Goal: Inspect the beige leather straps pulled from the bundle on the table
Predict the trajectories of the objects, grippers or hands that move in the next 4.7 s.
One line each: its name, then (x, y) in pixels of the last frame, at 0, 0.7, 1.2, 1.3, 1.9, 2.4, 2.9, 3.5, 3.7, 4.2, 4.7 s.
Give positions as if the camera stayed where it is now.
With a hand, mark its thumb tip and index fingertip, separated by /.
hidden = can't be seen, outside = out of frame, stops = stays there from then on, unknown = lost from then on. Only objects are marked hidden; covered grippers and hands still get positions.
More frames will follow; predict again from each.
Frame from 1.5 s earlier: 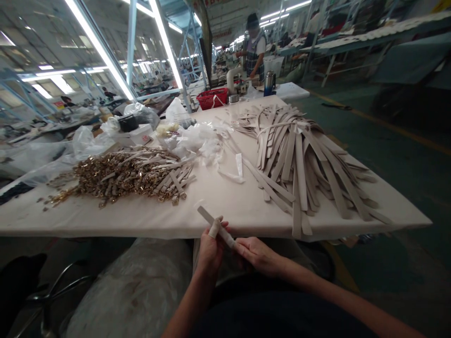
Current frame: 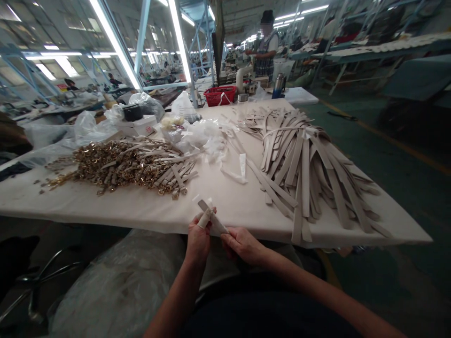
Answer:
beige leather strap: (220, 227) (224, 227) (224, 226) (225, 227) (226, 231) (228, 231) (227, 229) (229, 227) (228, 226) (233, 233) (224, 228)
left hand: (209, 210)/(210, 209) (224, 222)/(225, 219) (230, 227)/(230, 224) (226, 225)/(227, 222) (222, 222)/(223, 218) (223, 221)/(226, 222) (217, 217)/(220, 215) (221, 219)/(222, 215) (218, 213)/(218, 212) (228, 223)/(226, 216) (211, 219)/(210, 212)
right hand: (219, 238)/(227, 249) (227, 233)/(228, 242) (225, 235)/(229, 247) (226, 237)/(229, 249) (227, 243)/(226, 245) (227, 236)/(229, 247) (229, 235)/(229, 244) (231, 233)/(230, 242) (230, 234)/(230, 242) (229, 245)/(223, 231) (229, 241)/(233, 250)

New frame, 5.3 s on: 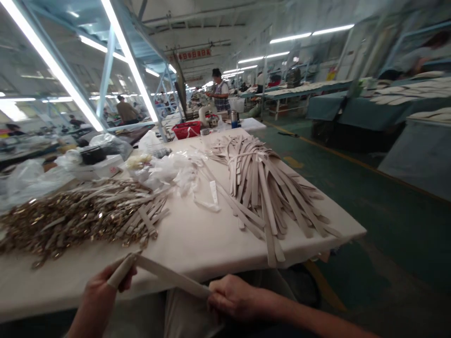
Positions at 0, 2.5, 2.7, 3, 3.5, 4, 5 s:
beige leather strap: (238, 206) (239, 201) (239, 199) (235, 231) (248, 248) (279, 234) (228, 230)
clear plastic sleeve: (205, 205) (205, 205) (205, 205) (205, 205) (205, 205) (211, 208) (188, 199)
right hand: (213, 303)/(215, 317) (218, 185)/(222, 187) (223, 183)/(225, 184) (242, 247)/(240, 249) unknown

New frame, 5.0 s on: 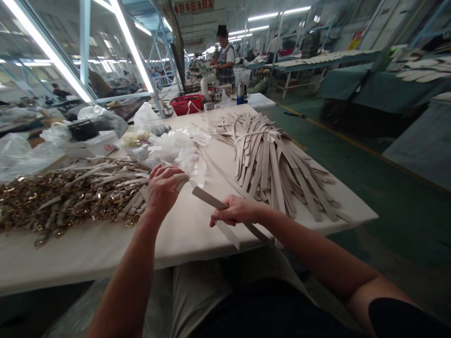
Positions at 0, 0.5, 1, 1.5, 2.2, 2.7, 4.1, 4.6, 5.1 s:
beige leather strap: (236, 214) (237, 212) (243, 218) (232, 228) (239, 238) (258, 271) (244, 254) (230, 250) (232, 250)
clear plastic sleeve: (192, 180) (212, 201) (204, 194) (209, 198) (218, 201) (239, 228) (228, 218) (205, 205) (200, 215)
left hand: (188, 178)/(189, 178) (224, 221)/(224, 220) (211, 209)/(208, 212) (216, 209)/(214, 212) (233, 232)/(232, 230) (253, 254)/(251, 251) (240, 249)/(237, 244) (231, 247)/(230, 243) (228, 243)/(231, 239)
right hand: (211, 217)/(211, 226) (211, 201)/(210, 208) (233, 214)/(235, 230) (228, 234)/(237, 251) (248, 251)/(250, 265) (272, 284)/(273, 298) (253, 273)/(255, 287) (245, 273)/(250, 288) (251, 274)/(256, 290)

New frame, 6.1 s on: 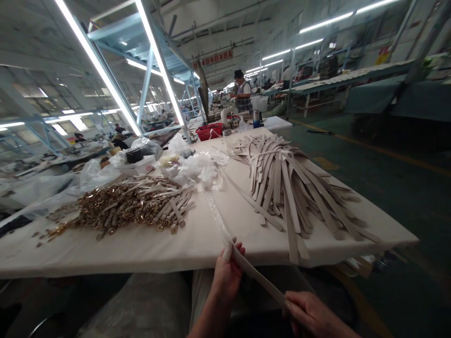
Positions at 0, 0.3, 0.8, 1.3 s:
beige leather strap: (243, 263) (247, 254) (238, 253) (224, 247)
clear plastic sleeve: (218, 216) (229, 223) (202, 216) (202, 224)
left hand: (232, 242)/(233, 239) (258, 259)/(264, 262) (213, 226)/(215, 221) (212, 236)/(215, 231)
right hand: (280, 300)/(283, 319) (255, 271)/(257, 280) (263, 285)/(260, 285) (228, 256)/(232, 269)

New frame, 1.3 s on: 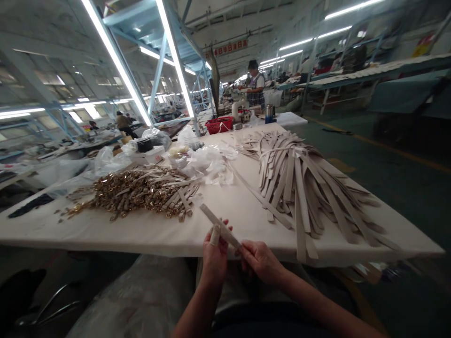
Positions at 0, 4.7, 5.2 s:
beige leather strap: (261, 200) (262, 231) (296, 225)
left hand: (220, 226)/(222, 222) (238, 182)/(241, 181) (273, 201)/(275, 206)

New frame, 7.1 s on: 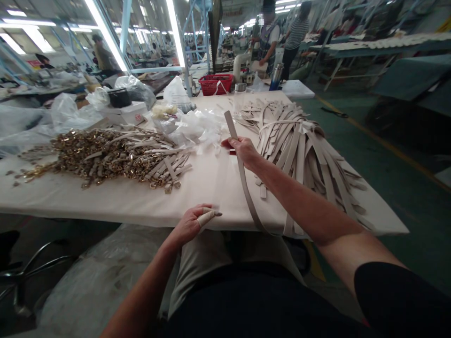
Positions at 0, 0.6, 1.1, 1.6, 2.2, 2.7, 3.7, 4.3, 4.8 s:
beige leather strap: (243, 178) (245, 178) (247, 183) (243, 178) (245, 207) (236, 209) (253, 226) (266, 238) (270, 238)
clear plastic sleeve: (221, 178) (222, 171) (215, 173) (214, 191) (212, 176) (222, 179) (235, 184) (260, 197) (263, 203)
left hand: (215, 213)/(220, 215) (209, 198)/(215, 198) (199, 208)/(200, 213) (214, 230)/(217, 232) (211, 181)/(211, 184) (220, 183)/(220, 186) (244, 207)/(249, 206) (273, 245)/(279, 246) (281, 254)/(288, 259)
right hand: (228, 138)/(223, 144) (232, 137)/(226, 141) (234, 140)/(228, 143) (226, 142)/(221, 145) (242, 207)/(244, 224) (233, 215)/(234, 230) (265, 253)/(263, 266) (278, 262)/(274, 276) (285, 272)/(281, 279)

